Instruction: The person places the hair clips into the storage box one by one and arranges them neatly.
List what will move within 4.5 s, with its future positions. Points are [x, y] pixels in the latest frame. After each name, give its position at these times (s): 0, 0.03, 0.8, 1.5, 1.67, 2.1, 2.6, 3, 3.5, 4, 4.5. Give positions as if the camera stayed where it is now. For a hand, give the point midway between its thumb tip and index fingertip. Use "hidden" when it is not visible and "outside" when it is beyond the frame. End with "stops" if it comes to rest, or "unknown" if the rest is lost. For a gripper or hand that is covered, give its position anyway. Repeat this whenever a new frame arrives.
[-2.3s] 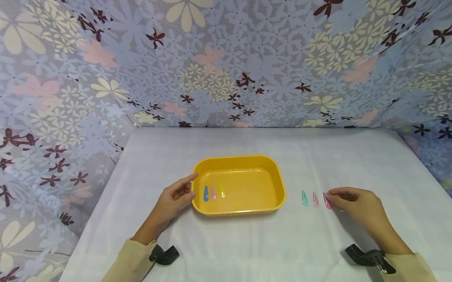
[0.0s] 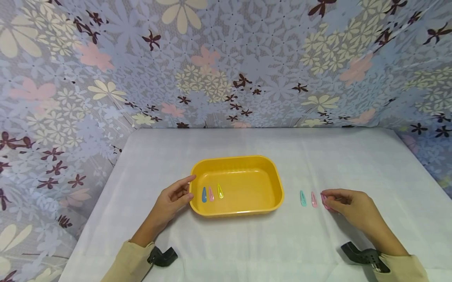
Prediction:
magenta hair clip: [325, 202] [325, 202] [327, 196] [310, 179] [299, 176] [267, 177] [241, 181] [230, 188] stops
right hand: [326, 195] [326, 195] [329, 188] [313, 173] [301, 171] [269, 174] [244, 179] [234, 185] stops

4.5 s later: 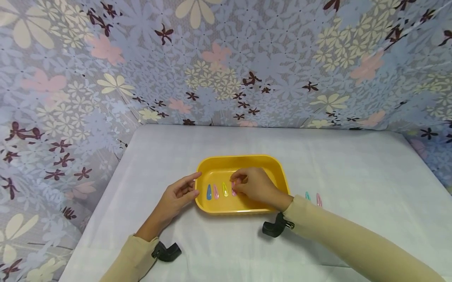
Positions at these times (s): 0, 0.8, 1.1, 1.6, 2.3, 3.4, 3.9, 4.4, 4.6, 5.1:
magenta hair clip: [234, 190] [242, 198] stops
light pink hair clip: [319, 200] [319, 200] [319, 200] [319, 200] [318, 203] [330, 208] stops
left hand: [206, 182] [206, 183] [206, 183] [205, 184] [205, 183] [210, 194] stops
right hand: [237, 184] [304, 166] [320, 180] [323, 196] [320, 199] [328, 202] stops

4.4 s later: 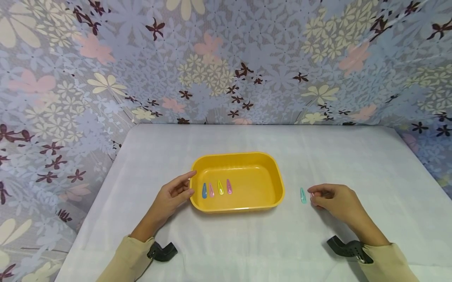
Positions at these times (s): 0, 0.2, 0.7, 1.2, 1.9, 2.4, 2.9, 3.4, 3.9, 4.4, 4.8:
light pink hair clip: [312, 197] [312, 197] [313, 197] [314, 183] [271, 170] [244, 177] [236, 184] stops
right hand: [313, 194] [313, 196] [314, 193] [316, 176] [273, 165] [247, 173] [240, 181] [239, 182] [239, 180] [279, 156] [311, 176]

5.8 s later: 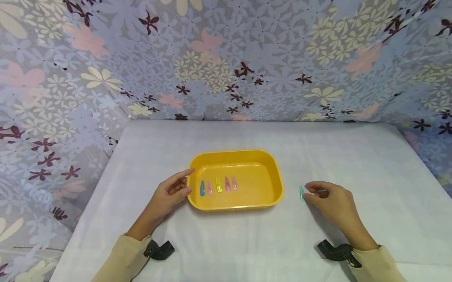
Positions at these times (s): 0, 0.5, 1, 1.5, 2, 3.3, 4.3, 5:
teal hair clip: [302, 193] [300, 192] [299, 194] [298, 193] [294, 191] [297, 193] [279, 177] [242, 176]
right hand: [309, 189] [306, 190] [304, 192] [302, 192] [300, 193] [300, 192] [282, 176] [246, 176]

